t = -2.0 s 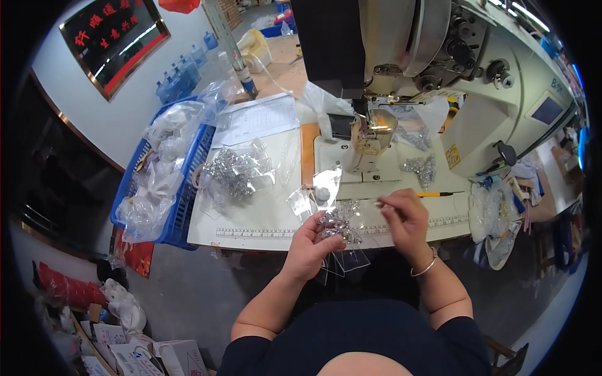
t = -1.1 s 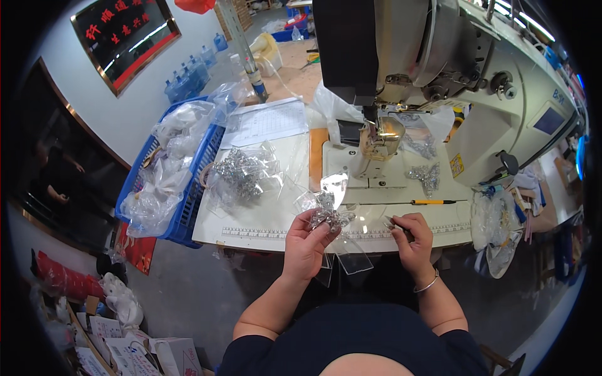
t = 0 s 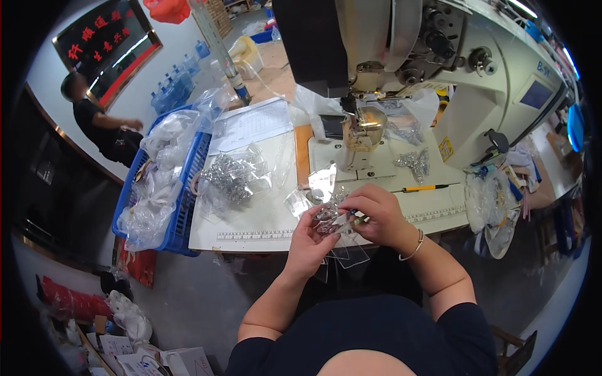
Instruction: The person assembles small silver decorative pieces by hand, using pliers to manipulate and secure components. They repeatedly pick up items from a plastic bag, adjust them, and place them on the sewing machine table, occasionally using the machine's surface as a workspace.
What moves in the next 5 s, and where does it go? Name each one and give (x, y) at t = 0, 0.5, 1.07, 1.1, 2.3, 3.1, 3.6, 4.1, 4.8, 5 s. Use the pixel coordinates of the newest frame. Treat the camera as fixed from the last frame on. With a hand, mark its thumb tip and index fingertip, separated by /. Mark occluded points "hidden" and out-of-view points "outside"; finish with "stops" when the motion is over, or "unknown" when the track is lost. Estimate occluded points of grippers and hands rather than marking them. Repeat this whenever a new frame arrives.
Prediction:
silver butterfly ornament on clear strap: (331, 216) (335, 217) (350, 218) (351, 218) (349, 219) (309, 196) (216, 170) (228, 170) hidden hidden
small metal thread snips: (356, 216) (375, 216) (368, 222) (369, 223) (368, 225) (418, 203) (450, 194) (450, 195) (455, 204) (455, 204)
left hand: (339, 234)/(328, 205) (325, 219)/(323, 210) (341, 220)/(340, 212) (341, 220)/(340, 211) (338, 221)/(339, 212) (297, 206)/(292, 190) (206, 171)/(205, 173) (216, 175)/(222, 185) (313, 211)/(288, 185) (300, 214)/(295, 195)
right hand: (350, 216)/(346, 207) (371, 219)/(370, 204) (372, 228)/(373, 217) (372, 228)/(374, 216) (373, 229)/(373, 218) (419, 207)/(418, 200) (453, 198)/(454, 192) (451, 193)/(455, 186) (323, 201)/(323, 193) (335, 184)/(336, 177)

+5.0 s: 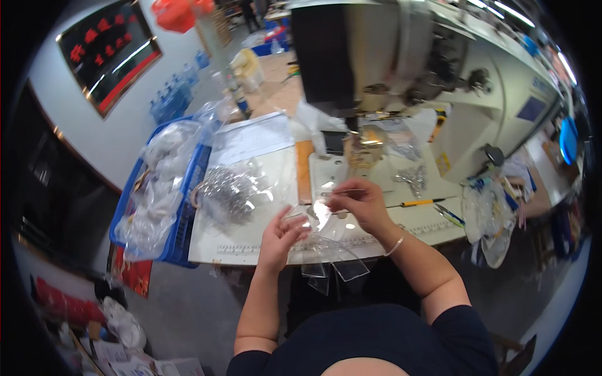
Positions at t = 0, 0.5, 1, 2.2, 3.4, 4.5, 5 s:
clear plastic strap: (315, 214) (251, 238) (324, 221) (330, 219) (370, 206) (352, 220) (352, 218)
silver rhinestone butterfly: (412, 179) (412, 179) (404, 177) (418, 153) (378, 205) (355, 221) (354, 220)
left hand: (300, 229)/(294, 210) (236, 224)/(237, 210) (310, 220)/(307, 205) (319, 224)/(327, 213) (366, 229)/(375, 211) (346, 230)/(341, 224) (346, 229)/(341, 224)
right hand: (334, 199)/(335, 193) (317, 237)/(312, 226) (408, 182)/(410, 171) (414, 160)/(425, 151) (380, 212)/(380, 211) (363, 227)/(362, 227) (365, 228)/(362, 228)

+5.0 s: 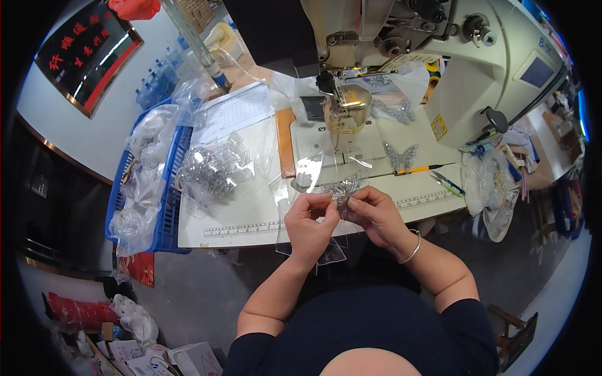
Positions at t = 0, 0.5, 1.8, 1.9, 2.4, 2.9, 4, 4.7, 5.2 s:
clear plastic strap: (339, 191) (341, 191) (341, 191) (342, 189) (340, 195) (337, 200) (334, 200) (334, 209) (329, 207)
silver rhinestone butterfly: (342, 193) (342, 192) (343, 190) (342, 188) (339, 197) (335, 200) (332, 212) stops
left hand: (333, 203)/(327, 197) (334, 202)/(328, 198) (333, 198)/(320, 184) (336, 196)/(329, 183) (334, 201)/(335, 199) (332, 206)/(331, 205) (329, 215)/(327, 217) (329, 213)/(327, 215) (328, 211)/(325, 211)
right hand: (354, 201)/(351, 201) (353, 200)/(351, 199) (350, 200)/(352, 198) (349, 199)/(350, 198) (341, 207)/(345, 208) (341, 211)/(345, 211) (364, 183)/(366, 174) (341, 210)/(341, 202) (359, 186)/(360, 168)

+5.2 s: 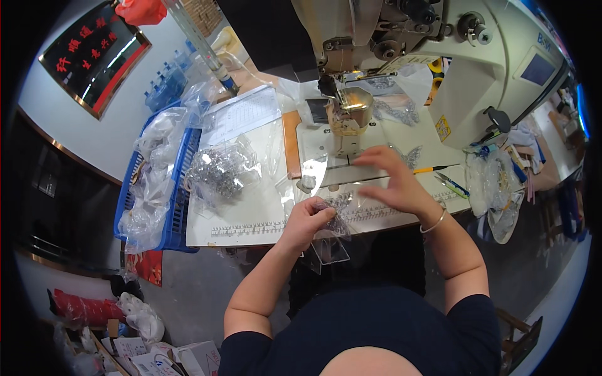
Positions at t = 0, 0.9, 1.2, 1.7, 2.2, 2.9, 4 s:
clear plastic strap: (334, 207) (338, 202) (337, 200) (339, 202) (343, 209) (337, 136) (330, 123)
silver rhinestone butterfly: (335, 211) (341, 203) (339, 202) (340, 205) (345, 214) (342, 120) (339, 107)
left hand: (333, 211)/(331, 211) (331, 211)/(337, 204) (331, 211)/(337, 203) (339, 213)/(335, 197) (343, 215)/(348, 201) (336, 111)/(339, 119) (326, 79)/(333, 85)
right hand: (363, 187)/(364, 169) (353, 209)/(354, 198) (353, 208)/(354, 198) (354, 203)/(359, 182) (354, 208)/(357, 204) (359, 116)/(366, 120) (359, 105)/(360, 106)

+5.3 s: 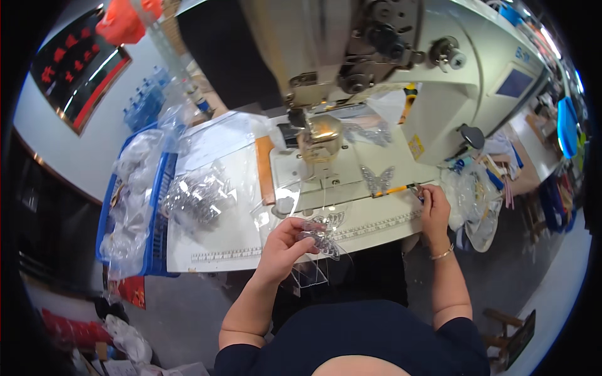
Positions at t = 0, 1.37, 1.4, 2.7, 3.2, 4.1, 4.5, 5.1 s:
small metal thread snips: (419, 193) (326, 253) (326, 252) (320, 241) (329, 241) (344, 221) (330, 240) (345, 213)
clear plastic strap: (322, 237) (311, 245) (311, 245) (311, 241) (314, 240) (312, 217) (309, 235) (318, 238)
silver rhinestone butterfly: (321, 235) (310, 241) (310, 241) (310, 238) (313, 238) (310, 214) (309, 229) (318, 235)
left hand: (310, 240)/(311, 226) (299, 262)/(308, 261) (299, 261)/(308, 261) (297, 246)/(298, 226) (297, 249)/(298, 229) (300, 231)/(303, 209) (302, 231)/(295, 212) (296, 234)/(301, 215)
right hand: (426, 193)/(422, 190) (338, 250)/(341, 242) (337, 250)/(340, 242) (331, 237)/(332, 225) (333, 234)/(336, 223) (325, 213)/(333, 213) (323, 232)/(326, 228) (325, 210)/(324, 206)

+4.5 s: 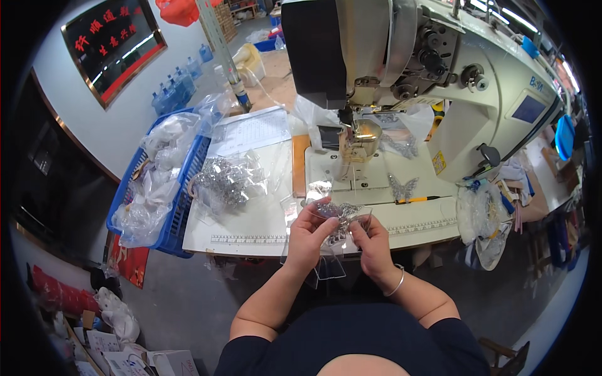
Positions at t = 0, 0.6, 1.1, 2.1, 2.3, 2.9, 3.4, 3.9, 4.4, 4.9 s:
small metal thread snips: (366, 225) (380, 200) (374, 203) (374, 202) (372, 200) (369, 198) (371, 200) (371, 201) (352, 237) (373, 220)
clear plastic strap: (339, 226) (348, 228) (346, 228) (347, 227) (348, 226) (346, 224) (345, 224) (329, 206) (343, 235) (344, 231)
silver rhinestone butterfly: (340, 220) (348, 225) (346, 225) (347, 224) (347, 223) (345, 222) (345, 223) (333, 201) (353, 236) (346, 229)
left hand: (333, 221)/(329, 203) (328, 222)/(335, 206) (330, 217)/(332, 205) (335, 217)/(337, 206) (334, 221)/(336, 204) (340, 218)/(335, 203) (341, 220)/(335, 205) (333, 262)/(330, 256) (337, 234)/(331, 193) (330, 226)/(325, 219)
right hand: (352, 224)/(355, 222) (359, 203)/(358, 199) (354, 207)/(356, 204) (355, 204)/(359, 201) (355, 202)/(360, 199) (352, 204)/(355, 202) (352, 207)/(354, 205) (348, 202)/(350, 196) (349, 232)/(334, 232) (359, 231)/(350, 215)

